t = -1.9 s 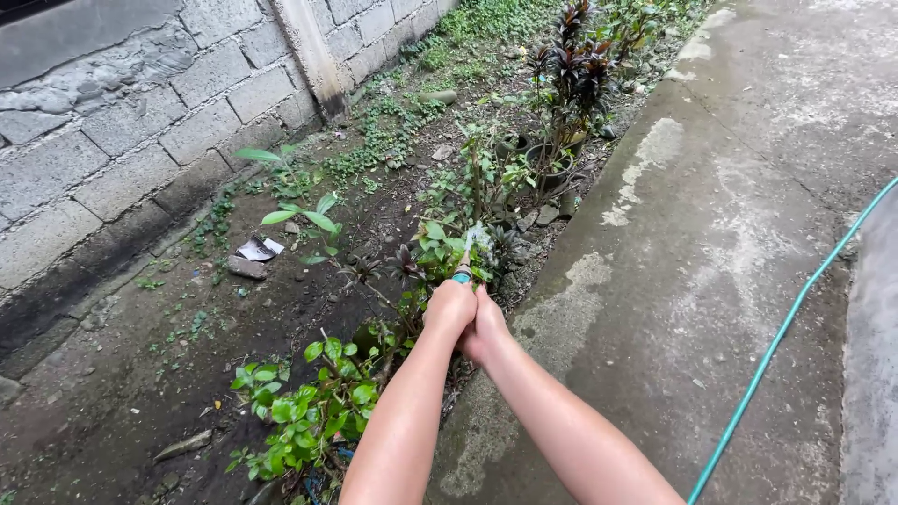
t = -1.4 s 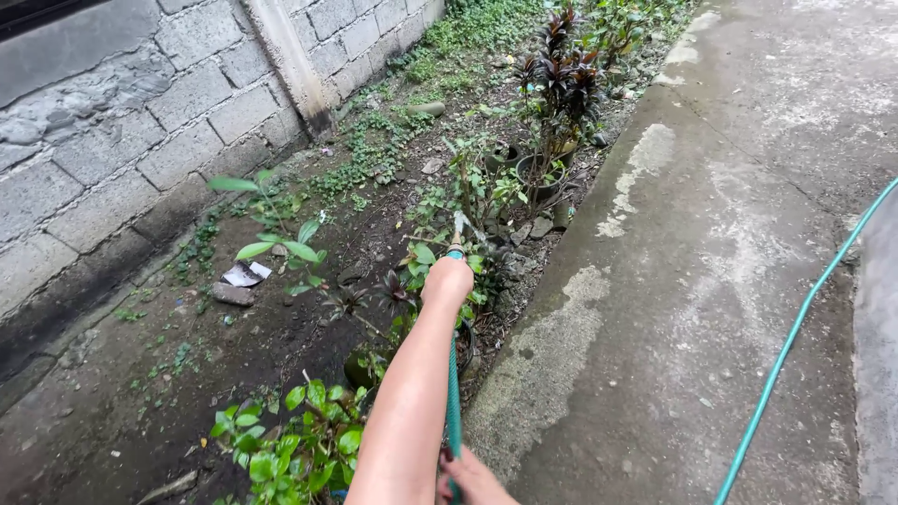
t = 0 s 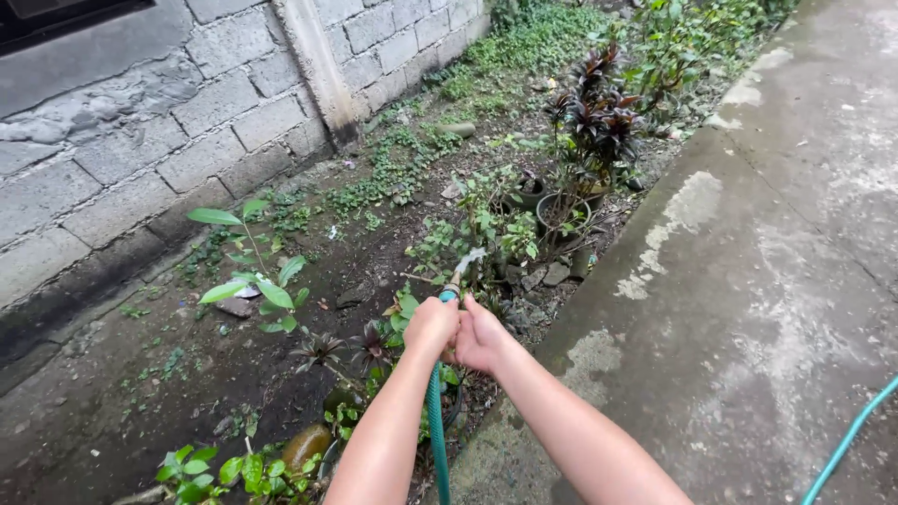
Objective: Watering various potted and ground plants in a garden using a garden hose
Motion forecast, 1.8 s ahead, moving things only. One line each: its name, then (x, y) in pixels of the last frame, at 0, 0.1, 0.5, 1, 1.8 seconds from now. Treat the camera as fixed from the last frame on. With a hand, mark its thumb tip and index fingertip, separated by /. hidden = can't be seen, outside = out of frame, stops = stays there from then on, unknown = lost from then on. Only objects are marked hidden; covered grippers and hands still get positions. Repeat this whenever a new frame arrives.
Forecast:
green garden hose with nozzle: (449, 295) (441, 295) (431, 286) (426, 262) (420, 307)
left hand: (458, 302)/(448, 316) (451, 302)/(439, 316) (435, 294)/(427, 306) (427, 270)/(417, 286) (418, 321)/(413, 327)
right hand: (467, 300)/(439, 314) (457, 297)/(431, 311) (446, 286)/(422, 298) (441, 272)/(420, 284) (423, 305)/(409, 316)

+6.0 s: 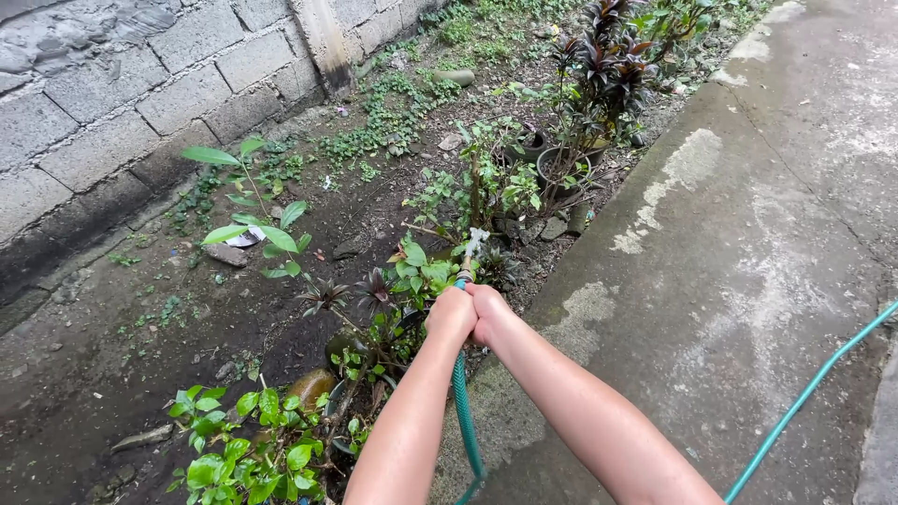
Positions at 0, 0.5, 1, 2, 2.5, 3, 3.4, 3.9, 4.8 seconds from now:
green garden hose with nozzle: (463, 282) (462, 279) (449, 278) (490, 282) (517, 294) (493, 266) (458, 258) (453, 254) (549, 142)
left hand: (461, 289)/(453, 302) (461, 290)/(454, 302) (463, 290)/(453, 304) (468, 253)/(466, 265) (513, 235)/(519, 237) (487, 246)/(494, 267) (459, 282)/(461, 300) (449, 281)/(443, 284) (542, 158)/(532, 151)

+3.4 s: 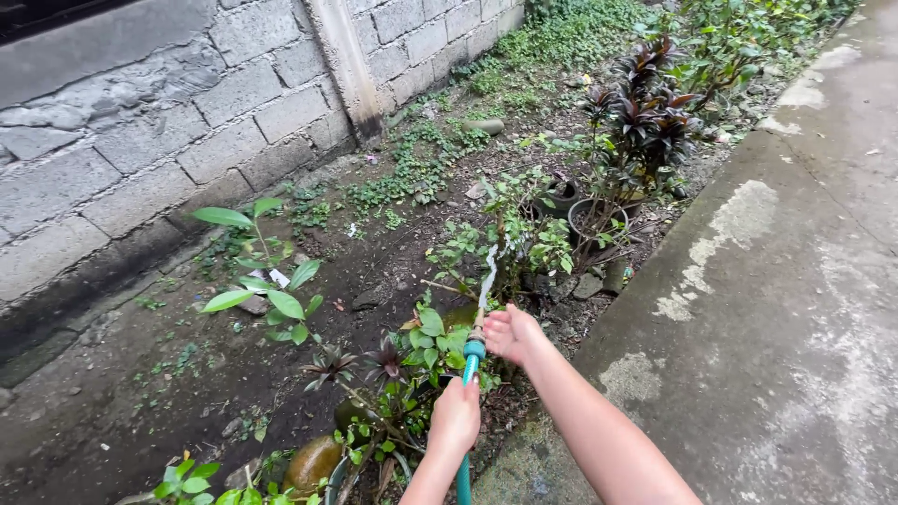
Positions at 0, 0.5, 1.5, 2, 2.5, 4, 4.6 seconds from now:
green garden hose with nozzle: (474, 349) (466, 354) (585, 224) (579, 197) (605, 185) (654, 123) (698, 78)
left hand: (475, 380)/(477, 401) (460, 390)/(454, 390) (576, 244)/(564, 232) (575, 213)/(566, 221) (600, 196)/(599, 208) (652, 135)/(640, 147) (696, 95)/(681, 106)
right hand: (505, 306)/(487, 316) (510, 300)/(509, 295) (575, 411)/(542, 368) (500, 394)/(498, 380) (531, 364)/(532, 354) (688, 231)/(673, 245) (652, 220)/(636, 224)

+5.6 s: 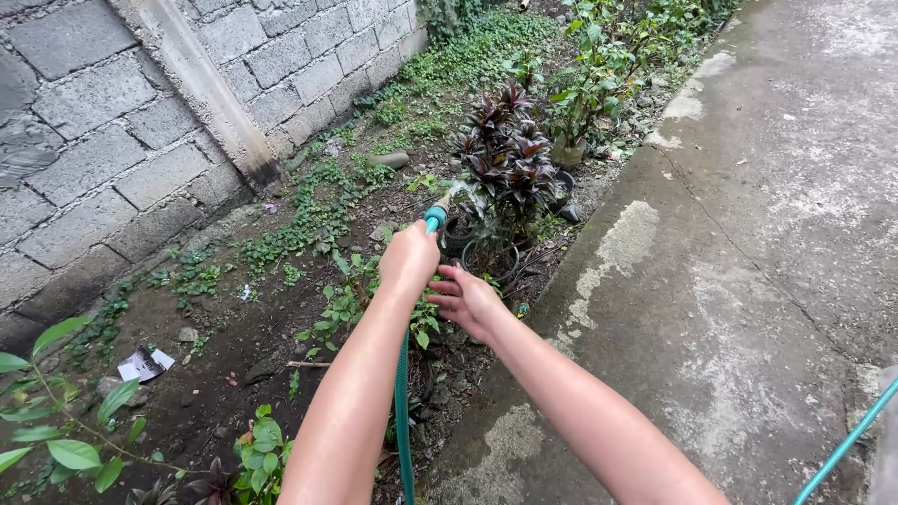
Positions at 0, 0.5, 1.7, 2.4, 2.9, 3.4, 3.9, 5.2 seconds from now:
green garden hose with nozzle: (435, 216) (434, 246) (421, 281) (398, 269) (430, 222) (459, 210) (479, 205) (466, 181)
left hand: (431, 237)/(429, 241) (436, 264)/(434, 271) (421, 296)/(419, 303) (388, 292)/(391, 296) (425, 239)/(422, 250) (457, 219)/(456, 232) (484, 227)/(481, 226) (467, 195)/(459, 209)
right hand: (455, 267)/(441, 269) (431, 259)/(410, 268) (418, 283)/(392, 289) (404, 279)/(374, 281) (412, 338)/(389, 353) (467, 424)/(467, 409) (623, 326)/(616, 324) (465, 199)/(434, 212)

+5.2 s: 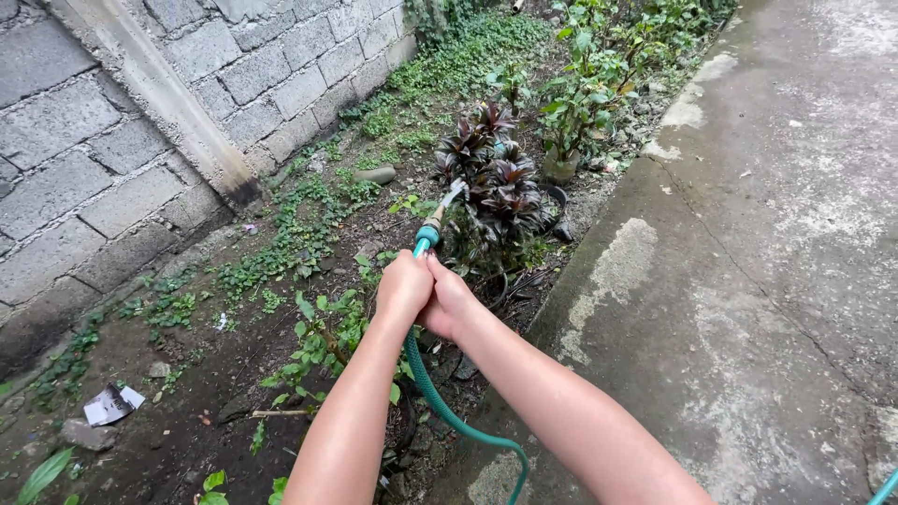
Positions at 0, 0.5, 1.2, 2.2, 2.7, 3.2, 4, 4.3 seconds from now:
green garden hose with nozzle: (427, 236) (436, 228) (389, 280) (414, 238) (447, 173) (484, 177) (548, 197) (566, 197)
left hand: (424, 258)/(418, 269) (434, 247)/(425, 262) (385, 292)/(377, 302) (407, 252)/(400, 263) (441, 184)/(434, 195) (489, 186)/(481, 204) (556, 205)/(554, 217) (571, 212)/(571, 223)
right hand: (427, 254)/(394, 269) (432, 250)/(401, 264) (380, 289)/(355, 302) (414, 258)/(394, 271) (456, 206)/(438, 219) (478, 199)/(462, 213) (551, 207)/(537, 223) (575, 209)/(561, 225)

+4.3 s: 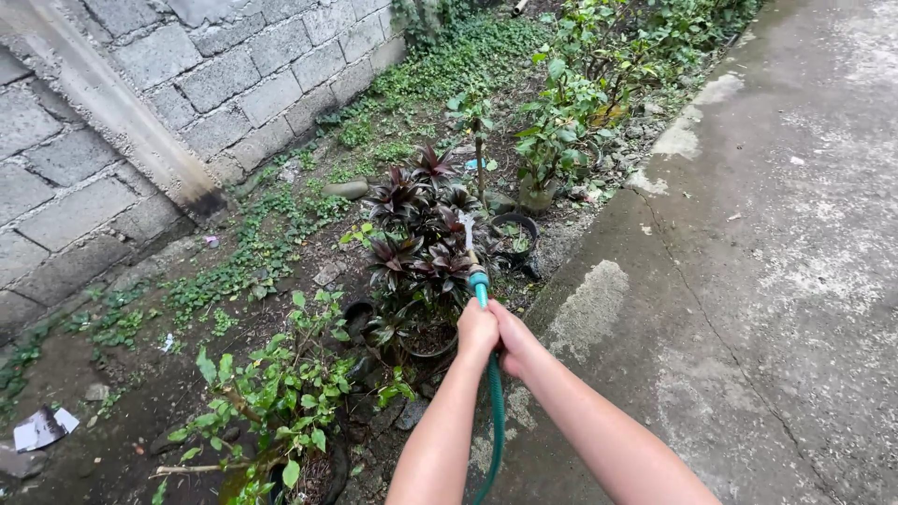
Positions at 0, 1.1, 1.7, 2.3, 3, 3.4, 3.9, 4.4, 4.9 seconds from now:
green garden hose with nozzle: (478, 282) (533, 259) (579, 258) (568, 259) (601, 184) (598, 208) (588, 210) (613, 193) (602, 207)
left hand: (479, 304)/(484, 311) (545, 276)/(549, 283) (587, 280)/(593, 285) (576, 265)/(583, 270) (616, 188)/(618, 180) (612, 206)/(618, 200) (605, 209)/(610, 205) (614, 204)/(628, 203) (606, 221)/(611, 222)
right hand: (486, 298)/(474, 312) (550, 270)/(545, 289) (596, 260)/(611, 282) unknown

